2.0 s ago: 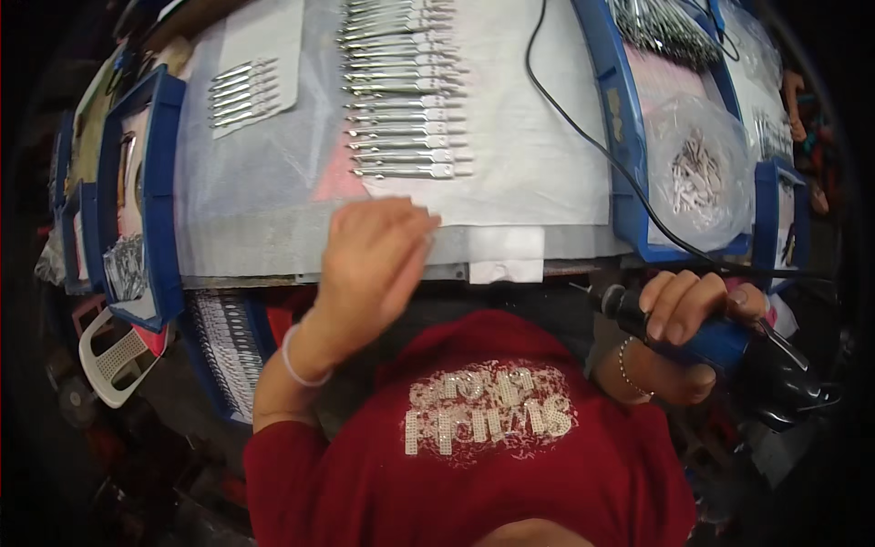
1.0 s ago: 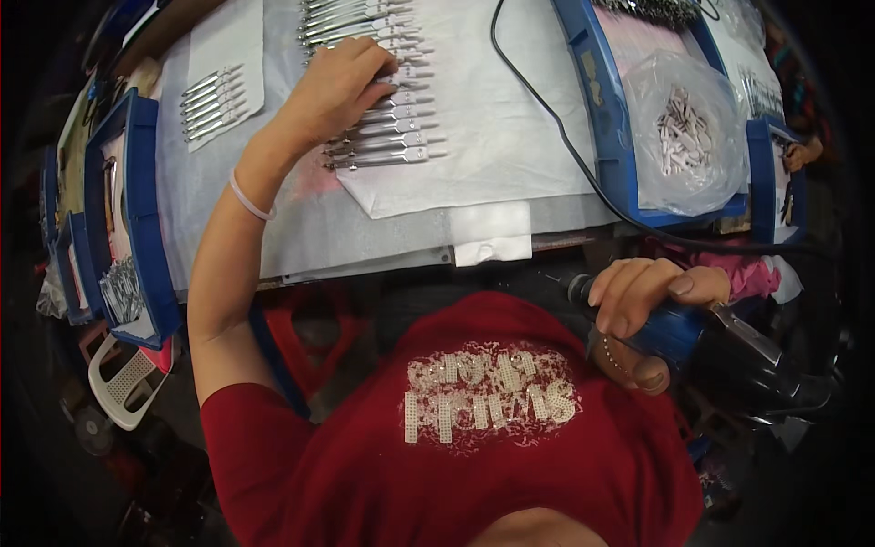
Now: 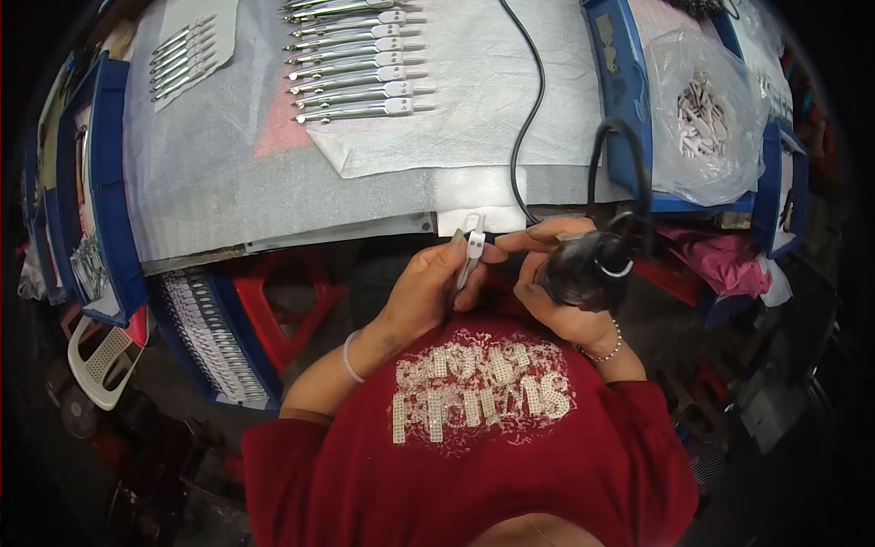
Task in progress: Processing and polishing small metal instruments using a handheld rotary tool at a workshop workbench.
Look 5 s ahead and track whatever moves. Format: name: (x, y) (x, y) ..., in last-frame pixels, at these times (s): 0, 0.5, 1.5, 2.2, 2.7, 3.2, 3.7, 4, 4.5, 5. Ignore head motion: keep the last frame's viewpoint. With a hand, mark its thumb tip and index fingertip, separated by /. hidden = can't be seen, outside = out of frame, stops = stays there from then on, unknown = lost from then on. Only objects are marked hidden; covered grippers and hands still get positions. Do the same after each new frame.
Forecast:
blue and black corded rotary tool: (585, 271) (539, 258) (546, 347) (518, 330) (505, 334) (535, 347) (527, 337) (526, 332) (513, 340) (510, 341)
silver drawing compass with white head: (470, 254) (471, 243) (479, 234) (485, 235) stops
left hand: (459, 235)/(498, 258) (454, 224)/(486, 253) (485, 248)/(506, 254) stops
right hand: (514, 287)/(534, 230) (492, 292)/(506, 234) (494, 419)/(565, 369) (465, 387)/(522, 328) (458, 408)/(500, 332) (478, 404)/(543, 349) (474, 400)/(522, 340) (474, 393)/(520, 334) (461, 415)/(495, 340) (463, 408)/(497, 350)

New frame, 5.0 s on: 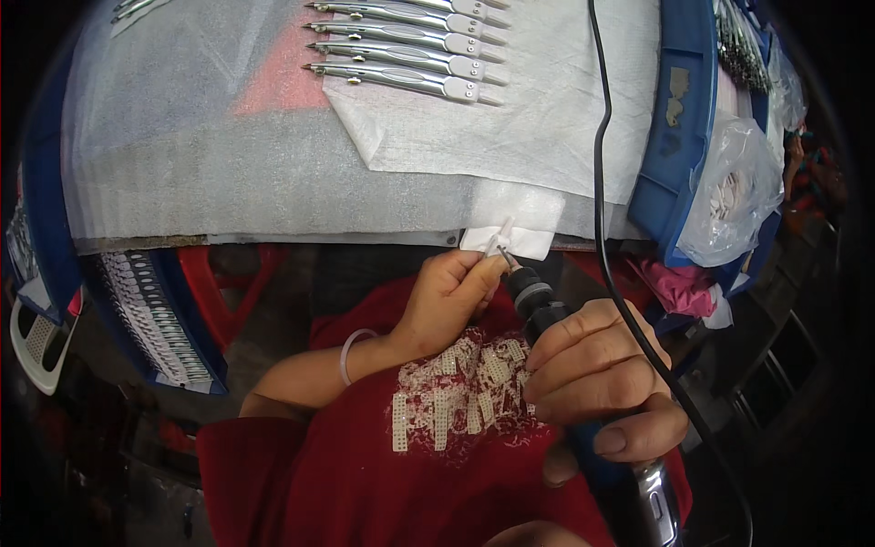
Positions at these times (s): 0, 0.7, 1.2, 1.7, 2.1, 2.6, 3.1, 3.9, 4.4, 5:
blue and black corded rotary tool: (593, 417) (611, 414) (610, 407) (671, 425) (703, 382) (706, 377) (695, 368) (678, 350) (680, 388) (692, 409)
silver drawing compass with white head: (498, 245) (498, 244) (494, 245) (493, 249) (474, 269) (429, 292) hidden hidden hidden hidden
left hand: (493, 262)/(508, 274) (502, 258)/(503, 288) (497, 260)/(511, 275) (503, 256)/(500, 285) (492, 267)/(502, 276) (429, 315)/(440, 284) unknown
right hand: (529, 467)/(601, 437) (547, 462)/(620, 421) (550, 457)/(614, 415) (586, 436)/(668, 391) (662, 406)/(708, 330) (668, 388)/(710, 315) (651, 376)/(688, 294) (608, 347)/(661, 281) (622, 385)/(687, 322) (665, 423)/(699, 345)

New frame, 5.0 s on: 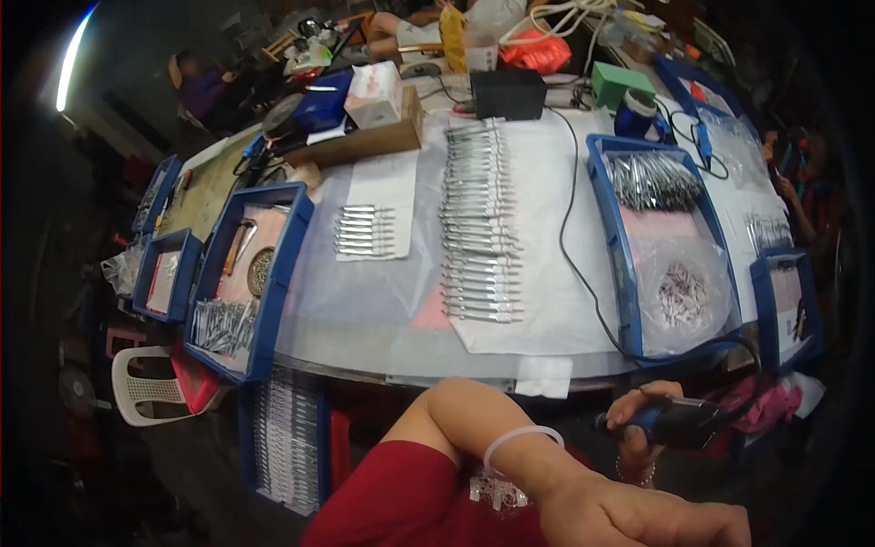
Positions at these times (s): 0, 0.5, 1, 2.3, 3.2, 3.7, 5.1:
blue and black corded rotary tool: (667, 421) (660, 404) (651, 411) (592, 396) (617, 404) (562, 412) (542, 413)
silver drawing compass with white head: (479, 249) (489, 250) (494, 251) (535, 391) (518, 371) (510, 366) (507, 371)
right hand: (631, 428)/(651, 383) (623, 417)/(643, 375) (595, 424)/(622, 376) (568, 408)/(578, 385) (564, 429)/(582, 381) (544, 457)/(565, 396) (518, 440)/(539, 402)

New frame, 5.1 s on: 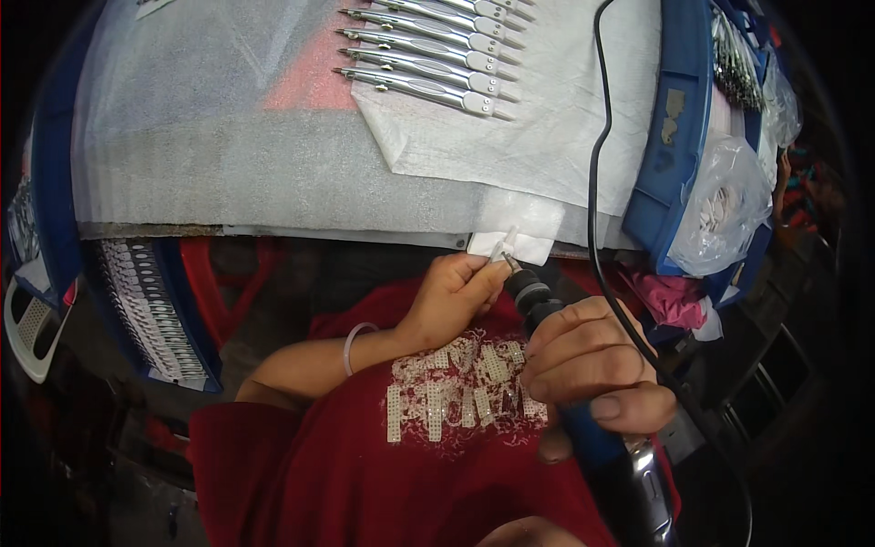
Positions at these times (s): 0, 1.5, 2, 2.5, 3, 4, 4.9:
blue and black corded rotary tool: (591, 417) (606, 402) (603, 405) (591, 404) (611, 403) (671, 313) (735, 368)
silver drawing compass with white head: (502, 252) (499, 251) (504, 251) (501, 253) (501, 250) (485, 262) hidden
left hand: (500, 270)/(514, 280) (503, 265)/(507, 290) (503, 265)/(515, 278) (502, 270)/(513, 276) (504, 263)/(513, 280) (487, 229)/(512, 259) outside
right hand: (527, 441)/(596, 405) (547, 450)/(613, 396) (546, 451)/(607, 401) (536, 436)/(573, 392) (552, 457)/(627, 398) (605, 329)/(651, 249) (724, 383)/(758, 322)

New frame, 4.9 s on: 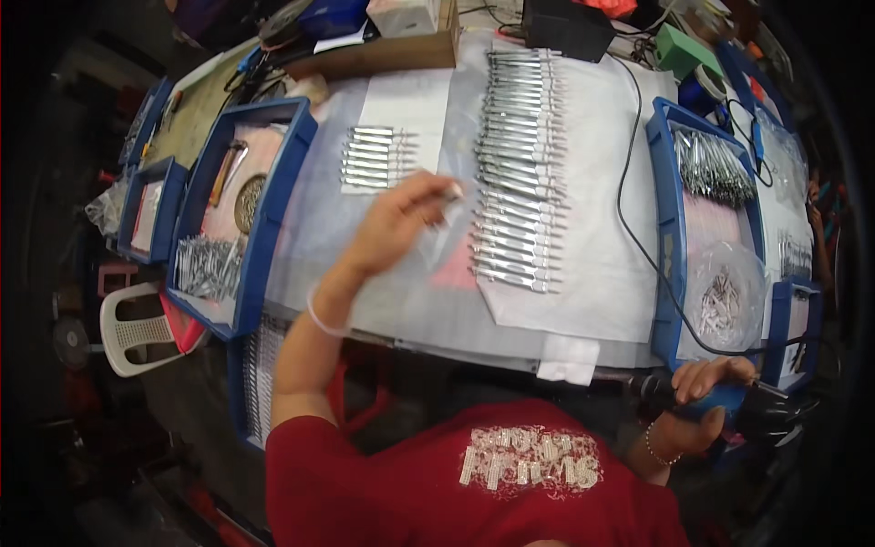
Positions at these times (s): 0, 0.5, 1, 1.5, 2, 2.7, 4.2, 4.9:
blue and black corded rotary tool: (725, 402) (703, 385) (716, 390) (719, 433) (705, 433) (697, 438) (672, 435) (604, 409)
silver drawing compass with white head: (446, 196) (381, 123) (397, 121) (397, 121) (397, 121) (397, 121) hidden hidden
silver drawing compass with white head: (520, 196) (520, 196) (520, 196) (520, 182) (521, 189) (521, 189) (557, 402) (548, 391)
left hand: (441, 203)/(457, 184) (391, 130)/(393, 128) (404, 119)/(416, 109) (523, 193)/(526, 185) (524, 204)/(529, 192) (524, 203)/(535, 192) (562, 385)/(576, 408) (544, 368)/(561, 392)
right hand: (713, 414)/(738, 361) (666, 394)/(689, 342) (685, 397)/(704, 348) (691, 434)/(708, 388) (671, 431)/(691, 389) (657, 439)/(680, 392) (633, 445)/(656, 396) (566, 419)/(583, 385)

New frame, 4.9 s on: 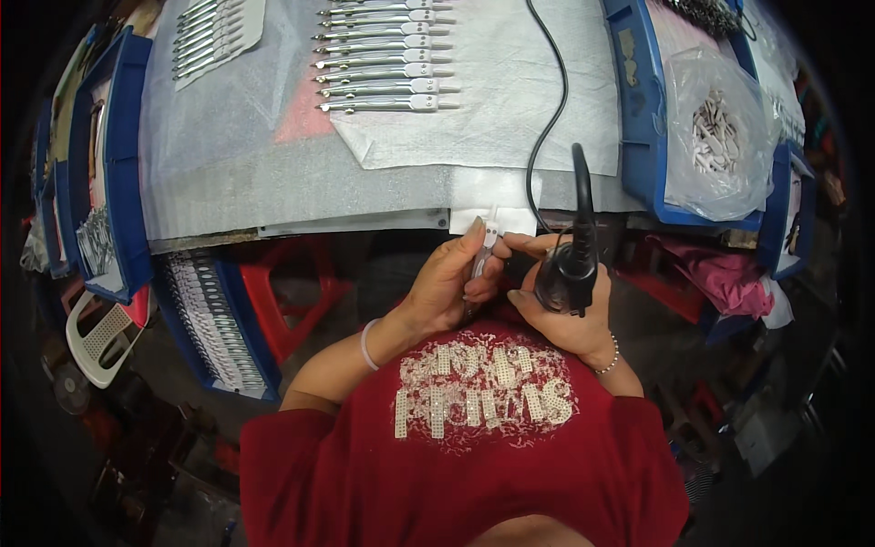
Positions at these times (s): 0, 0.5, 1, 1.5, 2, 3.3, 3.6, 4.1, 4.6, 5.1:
blue and black corded rotary tool: (566, 278) (585, 277) (570, 355) (542, 343) (515, 346) (537, 333) (533, 332) (513, 332) stops
silver drawing compass with white head: (484, 253) (496, 231) (503, 234) (507, 238) stops
left hand: (471, 221)/(502, 253) (488, 237)/(510, 257) (499, 245)/(518, 254) (499, 247)/(522, 254) (503, 252)/(520, 258) stops
right hand: (512, 294)/(530, 242) (515, 293)/(531, 241) (523, 430)/(617, 355) (486, 401)/(558, 335) (457, 389)/(507, 341) (483, 393)/(538, 325) (473, 389)/(518, 321) (469, 400)/(507, 318) (474, 393)/(512, 323) (463, 387)/(501, 316)

